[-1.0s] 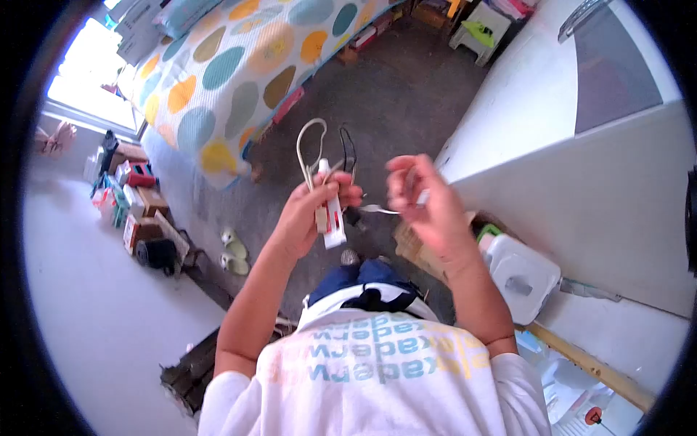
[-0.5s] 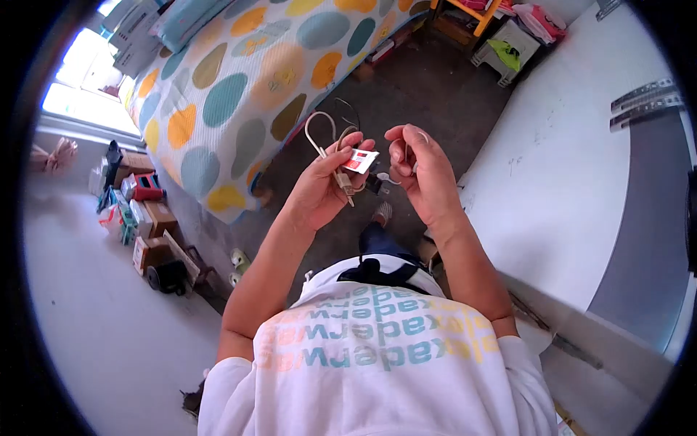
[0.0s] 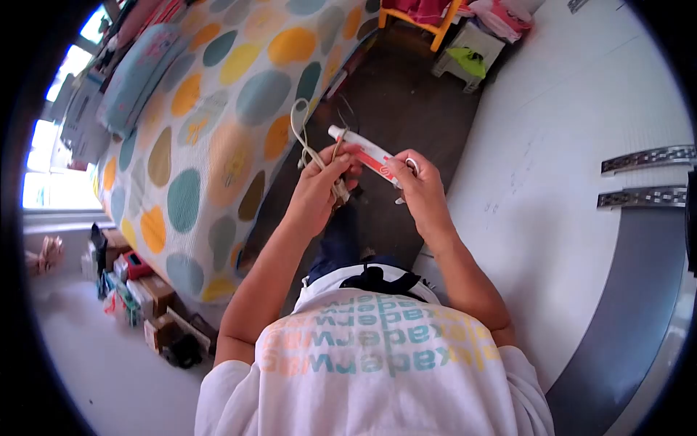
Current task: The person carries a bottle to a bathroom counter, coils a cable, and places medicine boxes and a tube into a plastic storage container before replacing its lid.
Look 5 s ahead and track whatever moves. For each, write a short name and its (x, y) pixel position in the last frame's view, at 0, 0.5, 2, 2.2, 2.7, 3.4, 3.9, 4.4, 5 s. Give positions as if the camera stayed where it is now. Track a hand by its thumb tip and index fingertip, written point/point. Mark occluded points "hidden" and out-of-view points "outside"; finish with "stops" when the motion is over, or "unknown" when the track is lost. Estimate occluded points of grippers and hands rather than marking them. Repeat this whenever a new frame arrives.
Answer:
white and red ointment tube: (368, 154) (409, 11) outside outside outside (447, 115) (380, 368) (417, 417) (475, 379)
bunch of beige and black cables: (321, 153) (331, 39) outside outside outside hidden hidden hidden hidden
short white cable: (405, 187) (386, 28) hidden hidden hidden hidden hidden hidden hidden
left hand: (347, 159)/(353, 149) (358, 21)/(364, 20) outside outside outside (440, 91)/(445, 110) (377, 380)/(366, 376) (409, 426)/(403, 423) (472, 390)/(470, 385)
right hand: (390, 160)/(387, 171) (419, 10)/(414, 15) outside outside outside (430, 116)/(428, 115) (359, 370)/(358, 363) outside/(336, 432) outside

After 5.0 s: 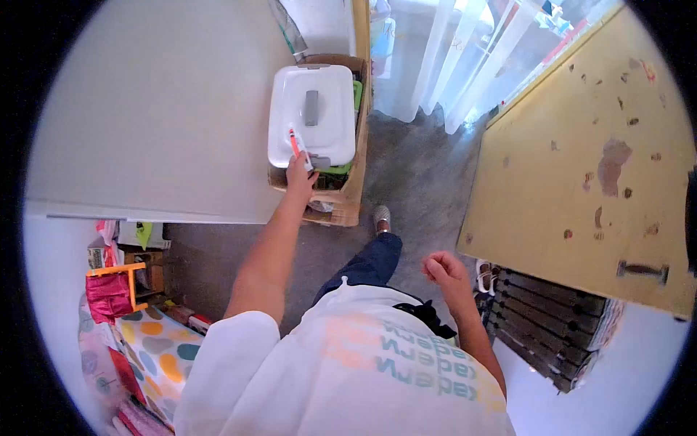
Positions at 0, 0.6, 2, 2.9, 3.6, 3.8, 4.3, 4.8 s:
white and red ointment tube: (300, 150) (281, 102) (305, 146) hidden (321, 136) (321, 136) (321, 136) hidden
plastic storage container with white lid: (313, 113) (313, 113) (313, 113) (300, 69) stops
sheer white door curtain: (468, 60) (468, 60) (468, 60) (468, 60) (468, 60) (468, 60) outside (554, 46)
left hand: (302, 153)/(305, 154) (285, 106)/(291, 109) (312, 153)/(315, 157) (297, 98)/(298, 104) (311, 124)/(303, 130) (348, 135)/(345, 138) (381, 107)/(380, 109) (399, 61)/(399, 63)
right hand: (432, 261)/(427, 263) (439, 130)/(437, 136) (369, 72)/(369, 77) (329, 54)/(331, 56) (420, 7)/(417, 5) outside outside outside

